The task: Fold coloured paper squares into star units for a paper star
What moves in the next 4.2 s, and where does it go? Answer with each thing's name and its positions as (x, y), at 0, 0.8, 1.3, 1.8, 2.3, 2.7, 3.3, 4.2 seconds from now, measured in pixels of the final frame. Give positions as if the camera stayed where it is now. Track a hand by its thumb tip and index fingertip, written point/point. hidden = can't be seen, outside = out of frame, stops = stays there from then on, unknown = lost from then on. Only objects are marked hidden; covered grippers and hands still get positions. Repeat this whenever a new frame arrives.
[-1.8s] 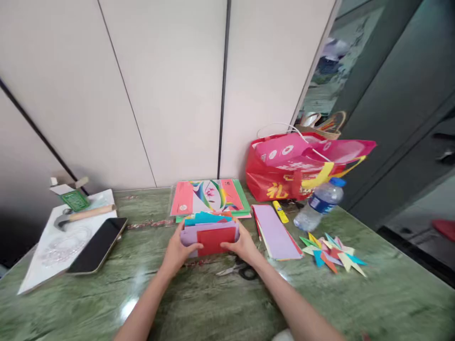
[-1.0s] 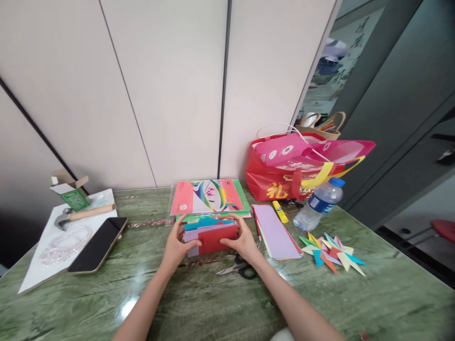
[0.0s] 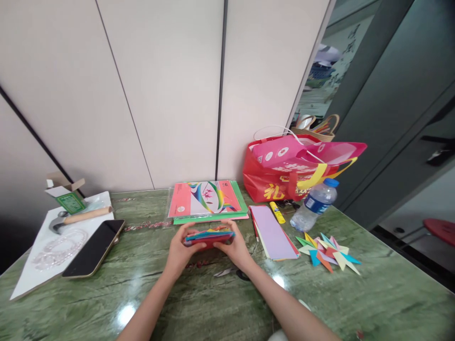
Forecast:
left hand: (205, 243)/(197, 224) (203, 240)/(193, 215) (202, 240)/(199, 217) (203, 240)/(197, 216) (201, 241)/(200, 222) (201, 241)/(210, 223) (202, 240)/(201, 224) (188, 232)/(195, 230)
right hand: (215, 243)/(222, 223) (215, 246)/(221, 225) (220, 240)/(220, 215) (219, 240)/(220, 217) (220, 241)/(218, 217) (218, 242)/(212, 223) stops

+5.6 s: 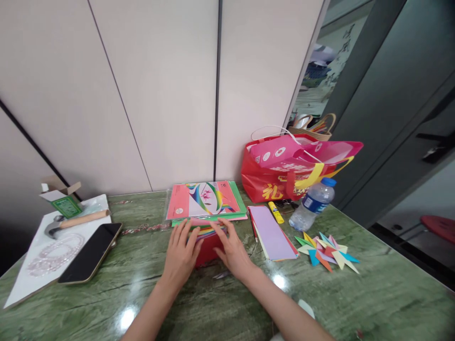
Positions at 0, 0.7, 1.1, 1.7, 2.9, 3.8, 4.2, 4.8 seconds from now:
left hand: (199, 240)/(202, 229) (196, 243)/(200, 236) (193, 240)/(196, 230) (195, 241)/(200, 229) (200, 241)/(199, 227) (187, 231)/(189, 225) (175, 232)/(185, 224) (181, 230)/(187, 222)
right hand: (221, 247)/(210, 223) (220, 246)/(209, 229) (219, 244)/(212, 228) (218, 248)/(210, 228) (218, 249)/(215, 225) (215, 248)/(213, 225) (210, 252)/(225, 219) (208, 249)/(218, 228)

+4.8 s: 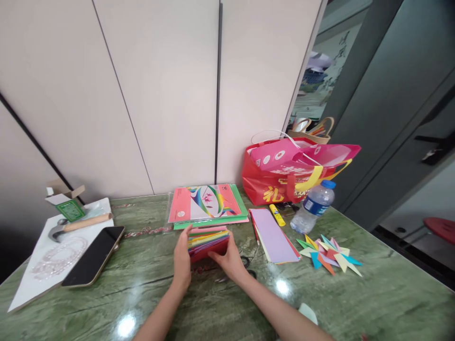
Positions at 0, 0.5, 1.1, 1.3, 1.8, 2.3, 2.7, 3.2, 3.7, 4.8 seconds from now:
left hand: (183, 232)/(189, 225) (196, 233)/(194, 223) (196, 233)/(198, 229) (192, 232)/(196, 229) (195, 233)/(198, 234) (189, 233)/(196, 232) stops
right hand: (210, 252)/(219, 230) (211, 250)/(226, 220) (213, 251)/(215, 223) (213, 252)/(214, 226) (214, 249)/(217, 227) (213, 253)/(213, 226) (210, 253)/(224, 222) (208, 254)/(219, 229) (216, 245)/(220, 232) (218, 243)/(223, 224)

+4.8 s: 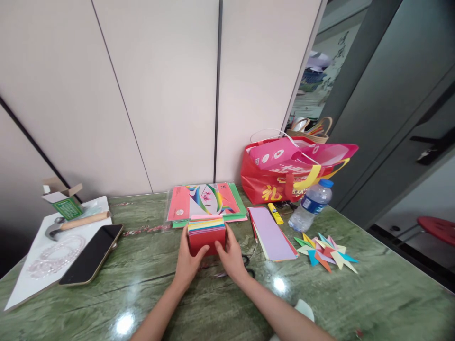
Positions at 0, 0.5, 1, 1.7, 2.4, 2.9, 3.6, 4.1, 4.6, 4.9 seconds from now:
stack of coloured paper squares: (207, 236) (208, 238) (211, 237) (211, 240) (210, 242) (208, 238) (210, 238) (205, 238) (208, 245) (214, 230)
left hand: (206, 244)/(189, 224) (202, 239)/(187, 222) (204, 244)/(200, 222) (207, 245)/(201, 225) (197, 240)/(201, 229) (198, 239)/(193, 223) (194, 240)/(198, 224) (184, 238)/(192, 241) (192, 238)/(192, 235) (192, 227)/(200, 225)
right hand: (218, 241)/(223, 223) (228, 231)/(224, 232) (228, 227)/(225, 229) (228, 228)/(223, 222) (222, 241)/(217, 223) (218, 245)/(221, 223) (218, 243)/(220, 225) (236, 225)/(219, 225) (222, 240)/(219, 236) (224, 233)/(225, 220)

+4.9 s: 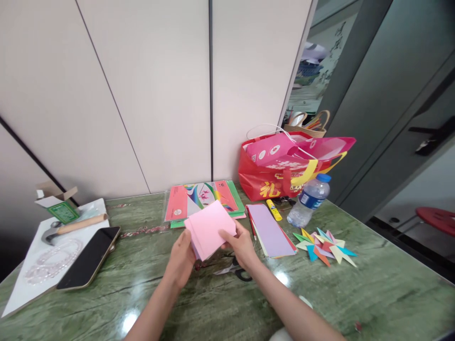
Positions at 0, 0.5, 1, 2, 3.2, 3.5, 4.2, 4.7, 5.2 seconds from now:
stack of coloured paper squares: (210, 229) (199, 243) (189, 246) (147, 259) stops
stack of long paper strips, lilac on top: (269, 229) (269, 229) (269, 229) hidden (215, 245) (214, 242) stops
left hand: (188, 227)/(197, 224) (199, 234)/(196, 232) (188, 245)/(185, 239) (194, 255)/(199, 237) (200, 246)/(201, 238) (192, 243)/(194, 232) (187, 243)/(194, 229) stops
right hand: (221, 232)/(222, 219) (211, 248)/(211, 224) (209, 248)/(204, 236) unknown

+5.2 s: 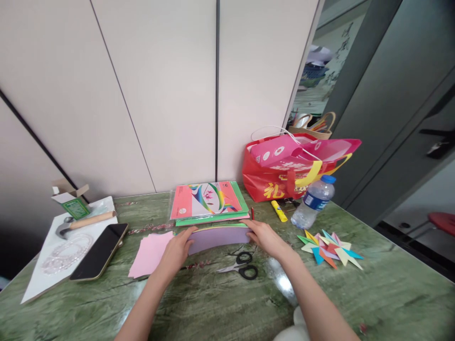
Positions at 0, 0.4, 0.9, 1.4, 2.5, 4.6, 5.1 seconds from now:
stack of long paper strips, lilac on top: (219, 237) (218, 236) (218, 235) (219, 237) (223, 255) (224, 267) (218, 266)
black-handled scissors: (239, 266) (239, 266) (239, 266) (239, 266) (239, 266) (230, 230) (233, 230)
left hand: (191, 240)/(197, 229) (191, 241)/(197, 231) (189, 242)/(197, 232) (193, 241)/(196, 239) (195, 252)/(199, 242) (193, 262)/(197, 251) (196, 264)/(196, 254)
right hand: (250, 234)/(239, 221) (249, 230)/(240, 219) (250, 228)/(243, 220) (248, 230)/(241, 223) (250, 240)/(246, 234) (232, 229)/(230, 232) (238, 284)/(224, 245)

